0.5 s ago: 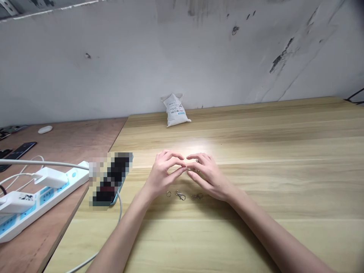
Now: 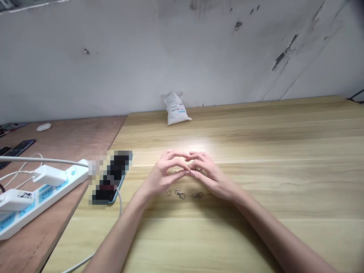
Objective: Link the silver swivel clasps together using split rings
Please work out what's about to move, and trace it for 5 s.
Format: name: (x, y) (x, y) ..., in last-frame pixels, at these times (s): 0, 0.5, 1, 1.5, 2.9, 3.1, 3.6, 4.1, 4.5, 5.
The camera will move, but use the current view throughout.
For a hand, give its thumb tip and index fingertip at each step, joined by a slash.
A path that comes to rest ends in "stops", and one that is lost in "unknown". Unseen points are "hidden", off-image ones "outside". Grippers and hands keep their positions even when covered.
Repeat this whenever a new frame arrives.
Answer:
silver swivel clasp: (190, 170) (192, 166) (190, 167) (191, 166) (199, 157) hidden hidden hidden hidden hidden
silver swivel clasp: (197, 196) (197, 196) (197, 196) (197, 196) (197, 196) (197, 196) (197, 196) (196, 202) (196, 199) (200, 163)
silver split ring: (176, 173) (176, 173) (176, 173) (176, 173) (176, 173) (176, 173) (176, 173) (178, 169) (174, 159) (179, 161)
left hand: (189, 171)/(191, 172) (186, 166)/(192, 163) (184, 164)/(185, 168) (185, 166)/(188, 165) (178, 161)/(180, 159) (168, 160)/(168, 160) (178, 172)/(178, 174) (176, 168)/(177, 171) (174, 160)/(177, 157) (176, 162)/(181, 162)
right hand: (191, 172)/(187, 174) (195, 166)/(193, 168) (194, 167)/(192, 169) (193, 168)/(192, 170) (201, 161)/(201, 164) (204, 159)/(204, 161) (199, 191)/(201, 192) (203, 200)/(204, 204) (205, 198)/(202, 201) (200, 164)/(202, 168)

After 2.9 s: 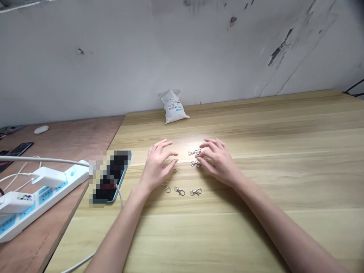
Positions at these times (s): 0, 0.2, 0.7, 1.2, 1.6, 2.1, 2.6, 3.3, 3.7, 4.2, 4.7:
silver swivel clasp: (196, 192) (196, 192) (196, 192) (196, 198) (195, 195) (198, 160) (191, 161) (190, 165) (190, 165) (189, 167) (193, 163)
silver split ring: (175, 171) (175, 171) (175, 171) (176, 166) (173, 157) (177, 159) (184, 163) (186, 166) stops
left hand: (176, 159)/(178, 157) (167, 158)/(167, 158) (176, 170)/(177, 172) (175, 166)/(175, 169) (172, 158)/(175, 155) (175, 160)/(179, 160) (182, 165)/(184, 165) (184, 167)/(187, 169) (184, 167)/(187, 168) (184, 168)/(186, 169) (183, 168)/(185, 170)
right hand: (199, 158)/(199, 161) (202, 156)/(202, 158) (198, 187)/(200, 189) (202, 197)/(203, 200) (204, 194)/(201, 197) (198, 161)/(200, 165) (195, 162)/(192, 161) (194, 163)/(191, 164) (194, 164)/(191, 165) (191, 166)/(189, 168) (196, 161)/(194, 164)

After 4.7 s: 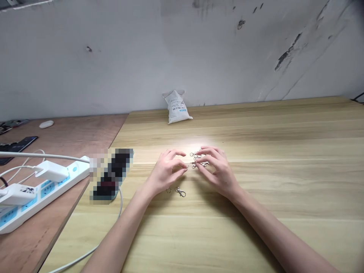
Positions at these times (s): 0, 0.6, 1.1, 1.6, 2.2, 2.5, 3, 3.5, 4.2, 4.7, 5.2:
silver swivel clasp: (195, 164) (192, 166) (191, 166) (190, 167) (191, 165) (189, 165) (191, 168) (192, 171) (191, 165) (183, 162) (180, 164)
silver split ring: (187, 168) (188, 167) (187, 168) (188, 166) (189, 164) (187, 162) (188, 166) (190, 169) (187, 164) (180, 159) (176, 161)
left hand: (185, 169)/(187, 170) (186, 168)/(187, 169) (186, 168)/(187, 170) (188, 166)/(189, 167) (191, 166)/(190, 166) (187, 163)/(190, 164) (187, 167)/(191, 166) (190, 170)/(193, 170) (186, 165)/(187, 166) (178, 160)/(179, 160) (171, 183)/(171, 181)
right hand: (198, 162)/(196, 164) (197, 166)/(195, 168) (196, 167)/(194, 169) (190, 169)/(190, 163) (191, 167)/(187, 167) (192, 166)/(186, 165) (193, 170)/(188, 171) (193, 172)/(190, 177) (196, 171)/(192, 176) (200, 160)/(200, 165) (180, 191)/(182, 192)

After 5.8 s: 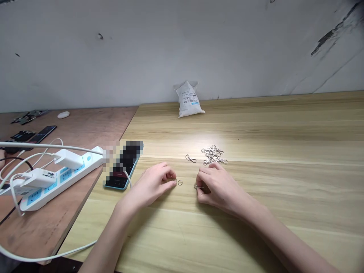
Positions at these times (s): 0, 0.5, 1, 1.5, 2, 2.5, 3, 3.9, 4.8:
silver swivel clasp: (197, 187) (197, 186) (205, 164) (205, 158) (207, 160) (206, 160) (207, 162) (209, 164) (205, 161)
silver split ring: (176, 180) (178, 177) (200, 162) (202, 157) (204, 158) (202, 159) (202, 160) (206, 166) (199, 161)
left hand: (175, 181)/(174, 183) (180, 178)/(175, 181) (202, 161)/(203, 162) (202, 160)/(206, 160) (204, 158)/(203, 159) (204, 158)/(205, 160) (200, 160)/(203, 161) (202, 165)/(206, 168) (193, 161)/(198, 164)
right hand: (202, 187)/(203, 190) (201, 186)/(202, 189) (207, 164)/(206, 166) (207, 162)/(201, 157) (210, 160)/(205, 162) (211, 161)/(205, 163) (211, 162)/(208, 165) (209, 167)/(206, 171) (215, 162)/(207, 164)

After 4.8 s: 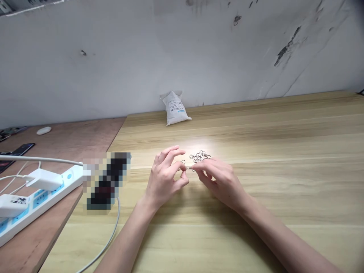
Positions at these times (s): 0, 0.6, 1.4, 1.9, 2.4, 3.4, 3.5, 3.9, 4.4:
right hand: (201, 169)/(193, 171) (196, 173)/(189, 171) (195, 173)/(193, 177) (198, 169)/(194, 171) (193, 178)/(186, 181) (190, 179)/(188, 177) (191, 177)/(190, 179) (197, 174)/(194, 172) (196, 171)/(190, 171)

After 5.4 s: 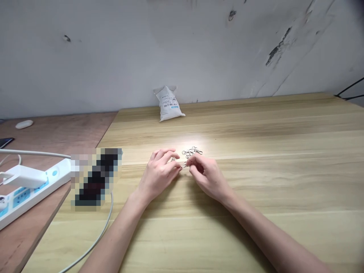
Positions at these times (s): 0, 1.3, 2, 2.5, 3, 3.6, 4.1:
silver swivel clasp: (187, 166) (185, 166) (186, 166) (185, 167) (180, 171) (177, 183) (178, 184)
left hand: (179, 165)/(180, 169) (180, 167)/(185, 166) (178, 167)/(181, 169) (179, 166)/(181, 168) (176, 163)/(177, 165) (164, 163)/(166, 164) (173, 164)/(177, 158)
right hand: (192, 167)/(188, 169) (188, 169)/(189, 175) (188, 167)/(191, 173) (186, 164)/(186, 165) (180, 174)/(179, 178) (177, 183)/(179, 183) (202, 158)/(199, 154)

